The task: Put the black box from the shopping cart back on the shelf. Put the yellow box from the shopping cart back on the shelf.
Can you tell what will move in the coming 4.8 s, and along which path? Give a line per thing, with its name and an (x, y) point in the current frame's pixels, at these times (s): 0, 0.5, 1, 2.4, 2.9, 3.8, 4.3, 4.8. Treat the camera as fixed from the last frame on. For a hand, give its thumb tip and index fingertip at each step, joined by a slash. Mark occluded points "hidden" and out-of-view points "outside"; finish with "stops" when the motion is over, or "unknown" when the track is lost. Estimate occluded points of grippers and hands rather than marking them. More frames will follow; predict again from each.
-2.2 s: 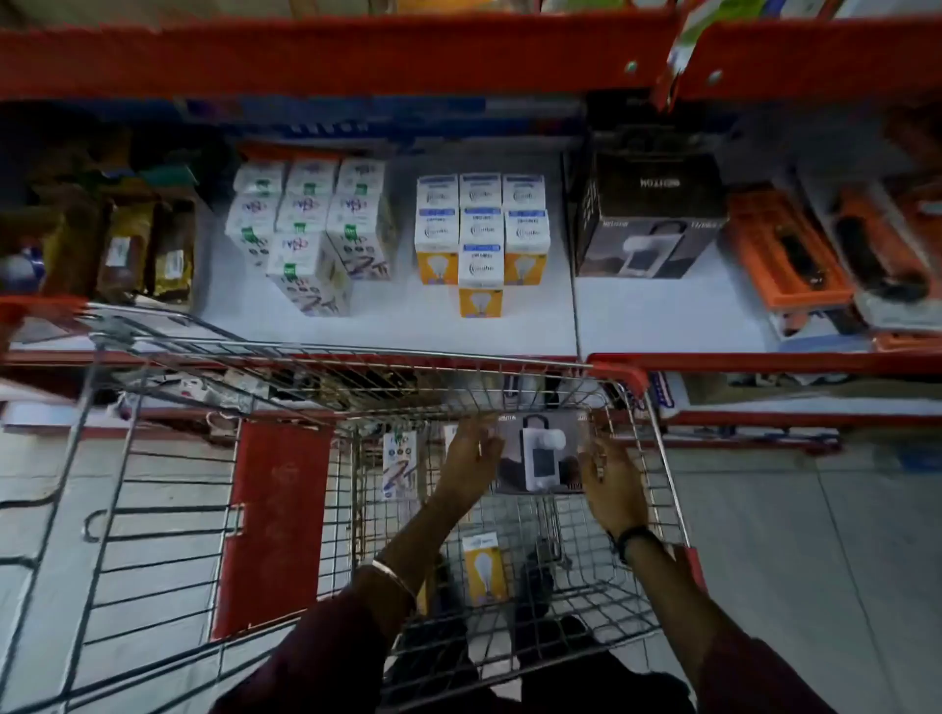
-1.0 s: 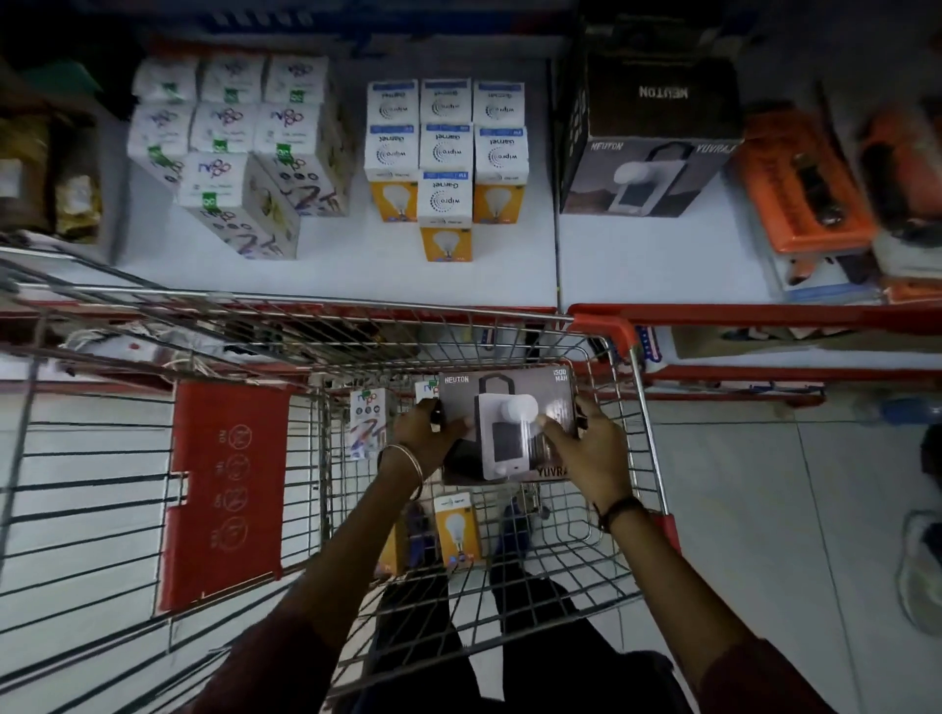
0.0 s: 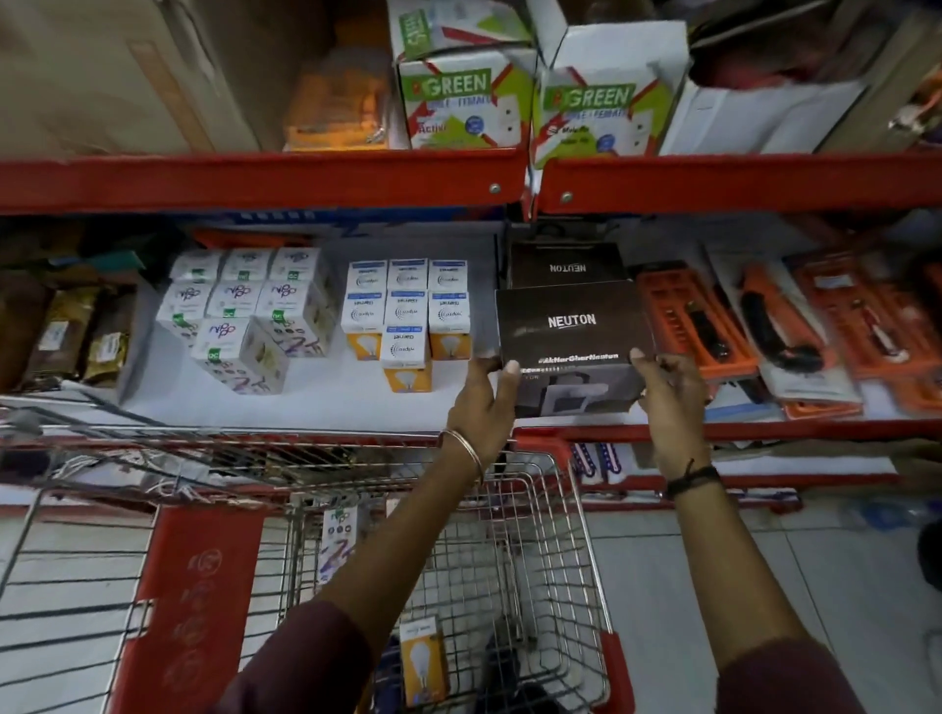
black Neuton box: (574, 347) (573, 362) (595, 359) stops
yellow and white bulb box: (344, 677) (344, 677) (344, 677) (316, 634) (305, 473) (363, 362) stops
yellow and white bulb box: (422, 660) (422, 660) (422, 660) (409, 612) (414, 479) (448, 362) (456, 363) (456, 363)
left hand: (516, 363)/(507, 358) (521, 379)/(513, 376) (414, 490)/(417, 483) (313, 652)/(328, 589) (299, 495)/(308, 422) (347, 385)/(354, 340) (317, 445)/(326, 429) (338, 566)/(340, 497)
right hand: (633, 352)/(641, 356) (627, 371)/(633, 372) (538, 454)/(544, 448) (395, 636)/(405, 571) (397, 511)/(414, 435) (454, 378)/(450, 342) (419, 425)/(417, 402) (395, 568)/(401, 494)

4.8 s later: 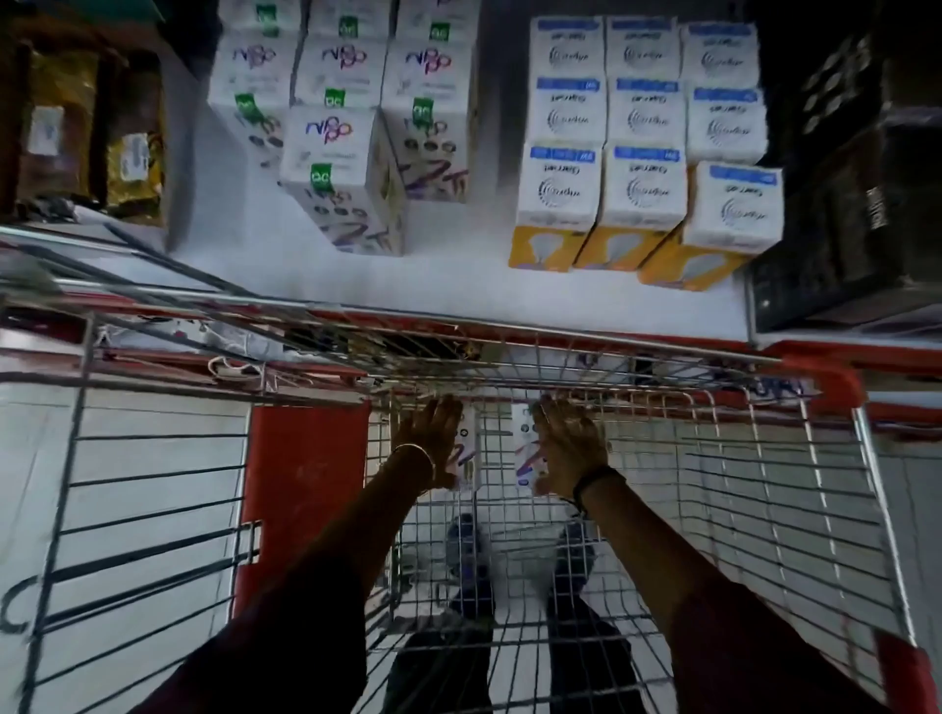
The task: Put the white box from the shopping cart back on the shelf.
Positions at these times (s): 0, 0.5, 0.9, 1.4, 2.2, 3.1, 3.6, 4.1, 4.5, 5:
white Nippo box: (461, 448) (459, 467) (456, 474) (360, 418) (163, 126) (232, 175) (235, 174) (255, 173) (238, 168) (248, 174)
white Nippo box: (528, 446) (531, 470) (536, 486) (521, 419) (420, 165) (430, 177) (442, 184) (430, 181) (419, 182) (419, 182)
left hand: (457, 476)/(453, 395) (464, 487)/(456, 419) (458, 490)/(459, 415) (357, 447)/(362, 299) (124, 142)/(122, 5) (223, 101)/(227, 161) (261, 168)/(250, 195) (251, 159)/(263, 187) (255, 147)/(291, 203) (553, 208)/(506, 220)
right hand: (533, 489)/(537, 400) (535, 529)/(547, 454) (539, 521)/(541, 452) (509, 484)/(523, 357) (426, 208)/(416, 76) (411, 215)/(460, 250) (439, 176)/(462, 205) (428, 185)/(449, 205) (457, 202)/(446, 217) (764, 194)/(703, 240)

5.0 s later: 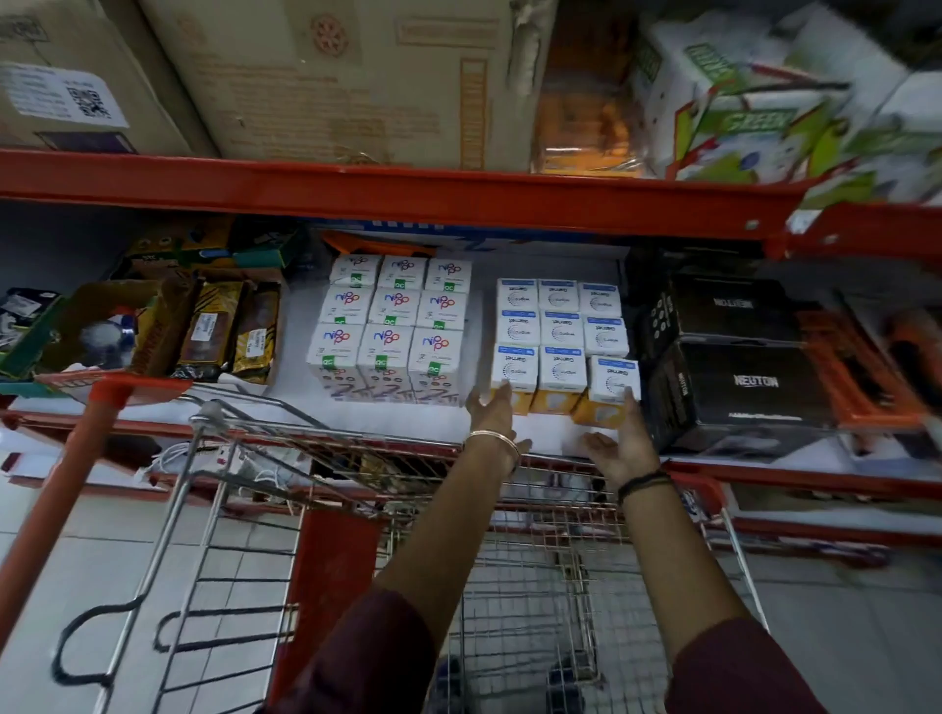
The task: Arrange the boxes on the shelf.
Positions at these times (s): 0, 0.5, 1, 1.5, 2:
black Neuton box: (739, 397) (739, 397) (739, 397) (726, 398) (723, 387)
left hand: (511, 382)/(487, 386) (512, 372)/(503, 384) (564, 384)/(530, 365) (706, 438)/(724, 405) (692, 444)/(724, 391)
right hand: (621, 377)/(605, 398) (612, 381)/(596, 397) (651, 395)/(645, 394) (742, 468)/(776, 385) (762, 443)/(771, 378)

